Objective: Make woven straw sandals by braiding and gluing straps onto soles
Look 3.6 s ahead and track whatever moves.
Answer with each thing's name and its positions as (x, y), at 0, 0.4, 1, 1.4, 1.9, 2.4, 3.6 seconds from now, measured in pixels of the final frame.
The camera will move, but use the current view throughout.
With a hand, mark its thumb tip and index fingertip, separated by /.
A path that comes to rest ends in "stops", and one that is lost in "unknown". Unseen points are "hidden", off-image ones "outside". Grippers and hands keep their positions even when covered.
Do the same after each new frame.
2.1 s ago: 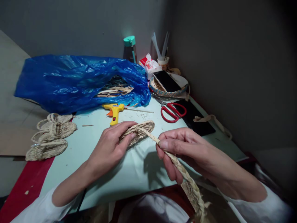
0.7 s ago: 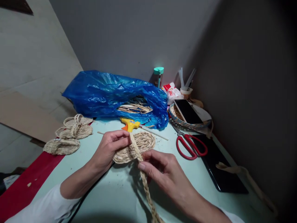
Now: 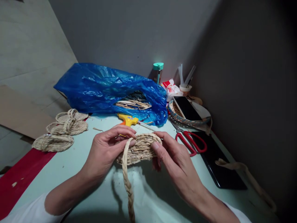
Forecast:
woven straw sandal sole: (139, 149) (142, 138) (131, 143) (102, 140) (63, 132) (72, 148) (117, 139)
braided straw strap: (127, 181) (118, 178) (108, 165) (65, 173) (19, 181) (31, 201) (91, 164)
yellow hot glue gun: (129, 120) (129, 120) (129, 120) (129, 120) (128, 121) (138, 133) hidden
left hand: (136, 141)/(136, 139) (135, 139)/(131, 139) (131, 138)/(123, 134) (100, 132)/(94, 130) (60, 130)/(57, 127) (66, 140)/(65, 142) (113, 135)/(114, 137)
right hand: (152, 142)/(147, 141) (156, 135)/(153, 135) (161, 132)/(155, 139) (142, 135)/(143, 140) (123, 131)/(128, 126) (138, 135)/(142, 136) unknown

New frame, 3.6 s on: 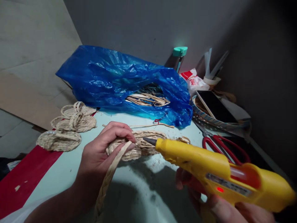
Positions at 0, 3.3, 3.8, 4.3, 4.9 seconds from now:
woven straw sandal sole: (137, 146) (138, 149) (139, 149) (137, 147) (132, 137)
braided straw strap: (105, 184) (111, 183) (112, 183) (109, 181) (98, 175)
yellow hot glue gun: hidden (213, 177) (209, 169) (203, 161) (207, 143)
left hand: (130, 140)/(133, 144) (133, 143)/(137, 148) (130, 142)/(136, 147) (130, 141)/(131, 145) (129, 130)/(122, 130)

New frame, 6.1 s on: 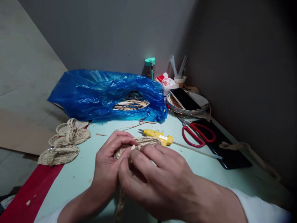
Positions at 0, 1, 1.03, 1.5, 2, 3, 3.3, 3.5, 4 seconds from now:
woven straw sandal sole: (138, 144) (143, 160) (143, 160) (143, 162) (142, 163) (136, 161) (137, 162) (137, 163) (140, 159)
braided straw strap: (121, 201) (173, 165) (173, 165) (172, 170) (170, 174) (150, 184) (148, 185) (148, 185) (149, 181)
left hand: (132, 146)/(135, 148) (142, 148)/(142, 146) (142, 148)/(142, 146) (145, 152)/(143, 149) (142, 152)/(141, 151) (139, 158)/(136, 153) (140, 157)/(137, 154) (142, 159)/(139, 156) (140, 151)/(137, 148)
right hand: (134, 169)/(124, 165) (149, 144)/(154, 143) (149, 144)/(154, 144) (149, 145)/(153, 145) (149, 150)/(153, 151) (145, 165)/(143, 164) (145, 165)/(145, 166) (145, 166)/(145, 168) (152, 161)/(143, 148)

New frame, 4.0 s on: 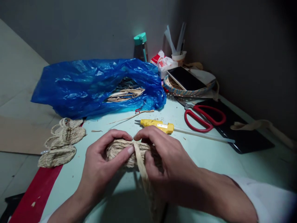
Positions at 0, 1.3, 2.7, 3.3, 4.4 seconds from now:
woven straw sandal sole: (134, 155) (134, 154) (124, 163) (125, 160) (129, 160)
braided straw strap: (145, 180) (140, 182) (142, 195) (150, 188) (127, 185)
left hand: (133, 145)/(130, 143) (133, 145)/(128, 142) (133, 157)/(135, 160) (134, 152)/(135, 156) (131, 151)/(129, 154)
right hand: (148, 155)/(136, 142) (146, 154)/(136, 130) (142, 156)/(140, 170) (142, 149)/(136, 155) (142, 146)/(134, 156)

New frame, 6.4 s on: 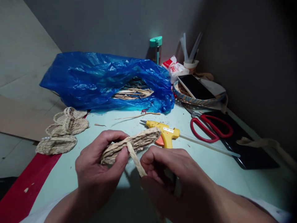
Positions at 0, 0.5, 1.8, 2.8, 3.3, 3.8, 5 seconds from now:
woven straw sandal sole: (131, 146) (135, 146) (128, 144) (126, 133) (131, 132) (135, 132) (135, 139)
braided straw strap: (142, 172) (143, 172) (131, 182) (119, 169) (128, 172) (140, 176) (150, 143)
left hand: (123, 145)/(126, 141) (126, 142)/(131, 138) (122, 135)/(121, 138) (124, 126)/(118, 125) (127, 126)/(121, 128) (135, 124)/(129, 126) (133, 127)/(129, 130)
right hand: (150, 184)/(158, 186) (151, 180)/(156, 182) (166, 128)/(161, 145) (167, 116)/(163, 135) (152, 135)/(153, 148) (155, 131)/(164, 149) (147, 153)/(146, 149)

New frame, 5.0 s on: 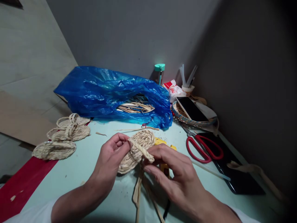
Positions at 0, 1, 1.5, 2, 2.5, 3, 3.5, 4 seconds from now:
braided straw strap: (149, 158) (152, 153) (149, 158) (152, 150) (153, 149) (152, 145) (148, 150) (147, 152)
left hand: (136, 141)/(130, 143) (136, 143)/(131, 146) (137, 143)/(131, 146) (140, 147)/(134, 141) (136, 143)/(136, 135) (140, 145)/(141, 136) (142, 149)/(142, 141) (141, 150)/(141, 135)
right hand: (147, 167)/(146, 164) (154, 159)/(149, 156) (156, 163)/(145, 162) (154, 156)/(149, 156) (157, 156)/(153, 155) (153, 152)/(152, 146) (152, 154)/(148, 150) (153, 154)/(148, 153)

